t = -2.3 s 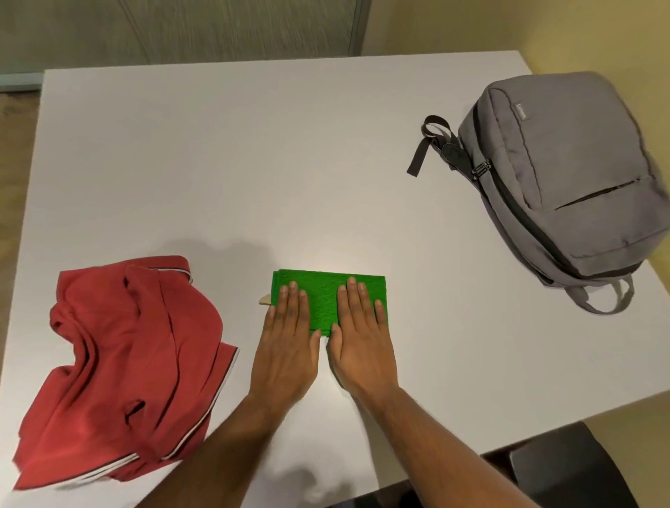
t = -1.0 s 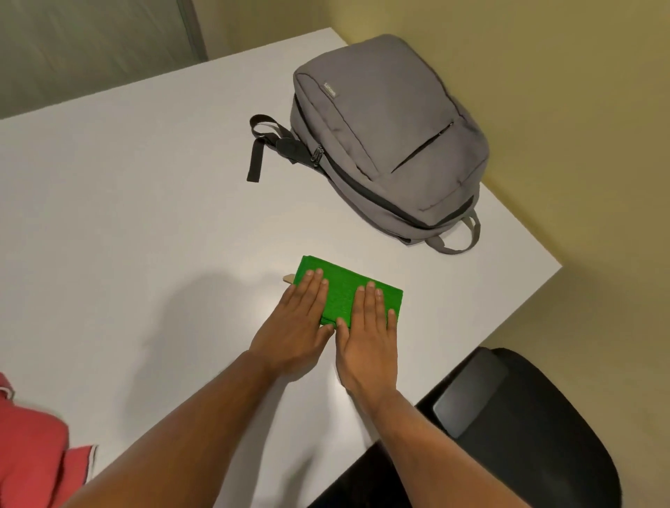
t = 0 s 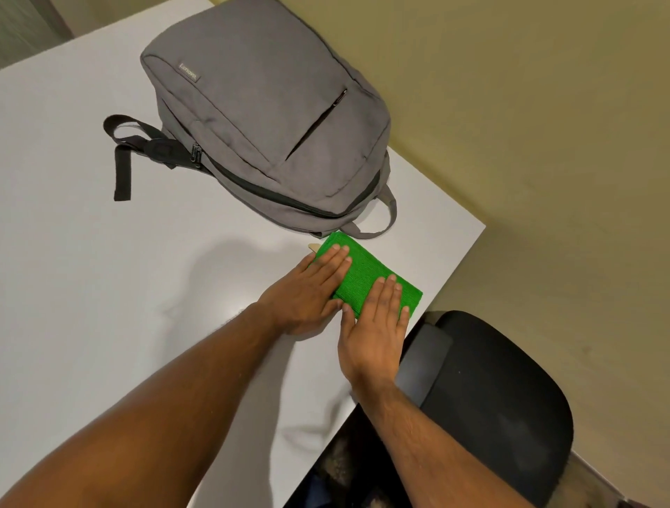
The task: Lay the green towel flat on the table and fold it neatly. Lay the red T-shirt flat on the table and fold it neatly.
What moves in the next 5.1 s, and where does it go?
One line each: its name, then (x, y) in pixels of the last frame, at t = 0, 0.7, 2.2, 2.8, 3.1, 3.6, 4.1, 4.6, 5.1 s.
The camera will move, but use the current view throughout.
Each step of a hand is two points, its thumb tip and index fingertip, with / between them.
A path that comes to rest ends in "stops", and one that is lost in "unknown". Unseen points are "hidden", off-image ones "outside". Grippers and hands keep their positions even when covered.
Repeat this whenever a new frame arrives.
green folded towel: (365, 278) (360, 282) (314, 302) stops
red polo T-shirt: hidden hidden outside outside (50, 491) (103, 456) (93, 442) (64, 450) (51, 450)
left hand: (343, 296)/(346, 257) (318, 313)/(323, 270) outside outside outside outside outside outside outside
right hand: (350, 304)/(385, 282) (347, 305)/(385, 284) outside (33, 450)/(2, 459) (109, 311)/(89, 314) (135, 308)/(132, 312) outside outside (11, 449)/(41, 445)

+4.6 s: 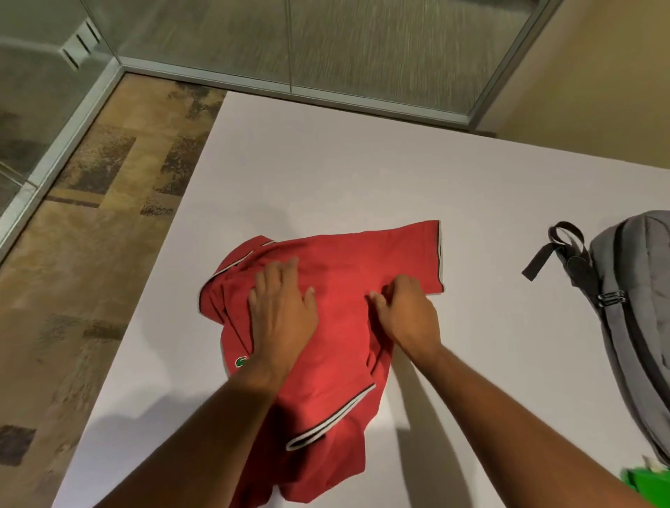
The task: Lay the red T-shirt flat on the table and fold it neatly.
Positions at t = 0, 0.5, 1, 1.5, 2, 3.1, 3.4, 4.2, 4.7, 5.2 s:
red polo T-shirt: (319, 351) (313, 348) (324, 325) (320, 328) (328, 336) (370, 357) (366, 372) (361, 367) (378, 357) (391, 331)
left hand: (308, 292)/(292, 264) (334, 335)/(322, 347) (297, 337)/(276, 359) (298, 350)/(290, 352) (254, 385)/(273, 382) (286, 437)/(291, 447) (298, 423)/(294, 434) (315, 337)/(326, 319) (427, 281)/(448, 280) (415, 234)/(401, 226)
right hand: (373, 288)/(389, 291) (373, 361)/(393, 382) (443, 275)/(440, 273) (366, 400)/(363, 385) (419, 401)/(414, 391) (426, 474)/(426, 472) (414, 446)/(422, 457) (462, 337)/(468, 332) (526, 318)/(525, 315) (572, 246)/(572, 250)

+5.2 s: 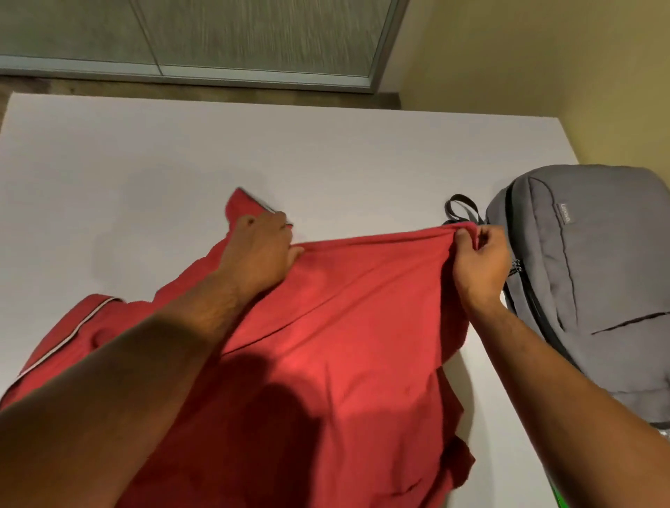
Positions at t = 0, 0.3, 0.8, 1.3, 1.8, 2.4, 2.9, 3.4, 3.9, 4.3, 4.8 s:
red polo T-shirt: (288, 372) (279, 345) (268, 342) (257, 334) (270, 354) (292, 348) (309, 352) (300, 361) (307, 359) (335, 352) (346, 357)
left hand: (299, 246)/(282, 238) (253, 223)/(254, 221) (233, 219)/(241, 208) (399, 311)/(411, 290) (409, 355)/(417, 323) (374, 234)/(379, 226) (382, 199)/(384, 194) (375, 175)/(378, 175) (377, 193)/(383, 178) (410, 162)/(411, 162) (435, 193)/(436, 168)
right hand: (463, 229)/(463, 233) (406, 207)/(403, 208) (403, 243)/(406, 245) (436, 411)/(457, 413) (478, 432)/(491, 443) (485, 433)/(487, 423) (469, 423)/(484, 428) (475, 436)/(491, 444) (474, 457)/(484, 464) (522, 443)/(525, 470) (527, 477)/(542, 488)

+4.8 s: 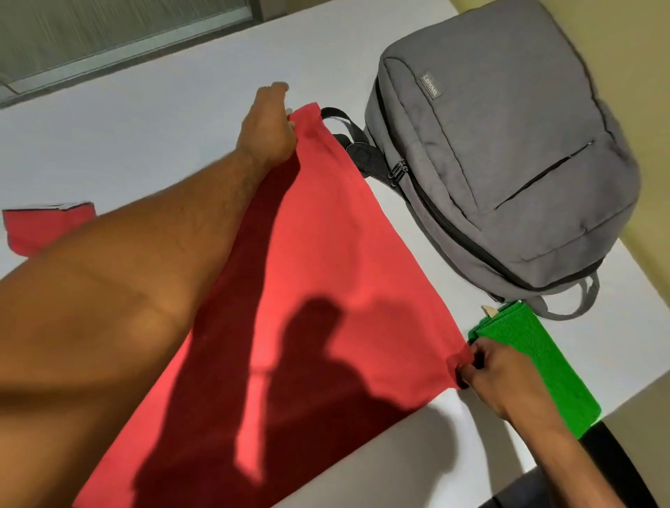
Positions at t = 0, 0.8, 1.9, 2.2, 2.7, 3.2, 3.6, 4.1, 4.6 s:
red polo T-shirt: (241, 330) (201, 350) (208, 374) (209, 384) (204, 409) (226, 401) (229, 410) (207, 418) (190, 411)
left hand: (289, 118)/(282, 88) (335, 437)/(331, 433) outside outside outside outside outside outside outside
right hand: (457, 371)/(469, 377) (434, 409)/(429, 373) (459, 411)/(452, 403) (451, 421)/(442, 406) (212, 500)/(206, 442) (217, 498)/(211, 440) (221, 494)/(213, 439) (210, 500)/(215, 437) (207, 501)/(214, 438)

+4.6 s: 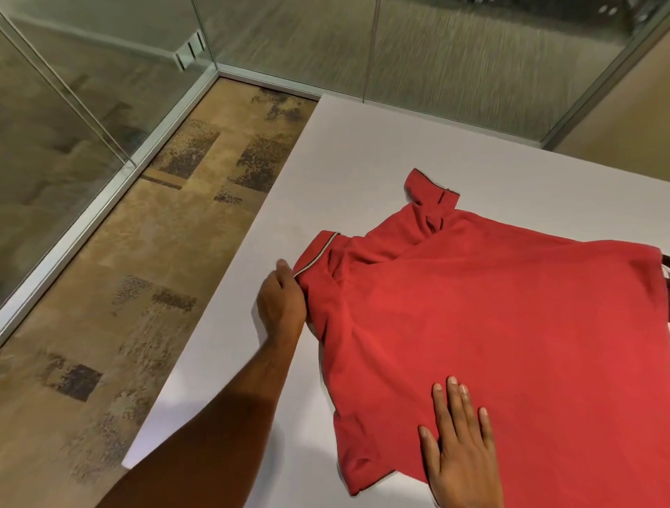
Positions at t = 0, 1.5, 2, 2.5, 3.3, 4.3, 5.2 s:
red polo T-shirt: (492, 356) (474, 341) (468, 350) (476, 352) (483, 359) (484, 358) (482, 366)
left hand: (277, 263)/(288, 270) (268, 256)/(267, 258) (276, 313)/(267, 307) (343, 423)/(334, 447) (387, 408)/(386, 416) (355, 493)/(344, 499) (351, 507)/(336, 505)
right hand: (428, 422)/(438, 388) (411, 301)/(437, 280) (410, 302)/(436, 280) (372, 395)/(383, 356) (381, 428)/(395, 366) (394, 404)/(393, 364) (396, 402)/(391, 366)

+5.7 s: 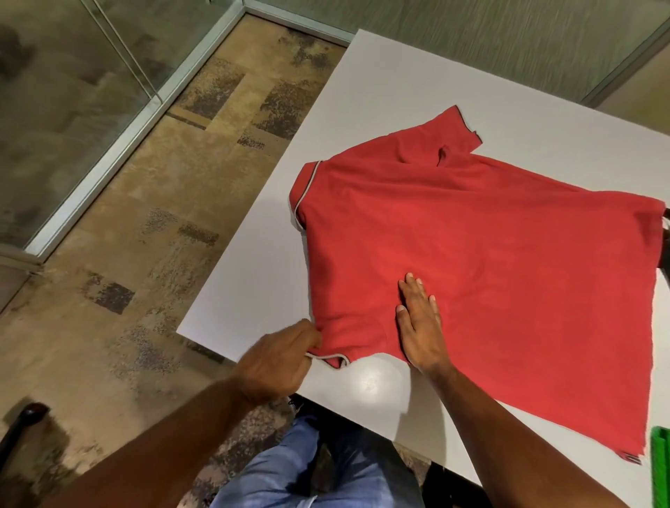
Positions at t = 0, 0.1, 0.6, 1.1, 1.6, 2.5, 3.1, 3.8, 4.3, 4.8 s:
red polo T-shirt: (482, 274) (480, 276) (480, 281) (471, 274) (466, 268) (456, 265) stops
left hand: (302, 350)/(315, 347) (314, 375)/(334, 362) (327, 306)/(324, 307) (306, 213)/(299, 223) (308, 226)/(300, 237) (292, 224)/(297, 217) (293, 246)/(301, 232) (288, 251)/(292, 213) (286, 251)/(292, 223) (286, 257)/(291, 222)
right hand: (403, 306)/(401, 279) (401, 307)/(401, 280) (387, 307)/(395, 286) (303, 427)/(295, 383) (297, 371)/(299, 350) (296, 398)/(288, 377) (301, 424)/(291, 363) (302, 368)/(293, 344) (312, 367)/(312, 335) (302, 407)/(280, 384)

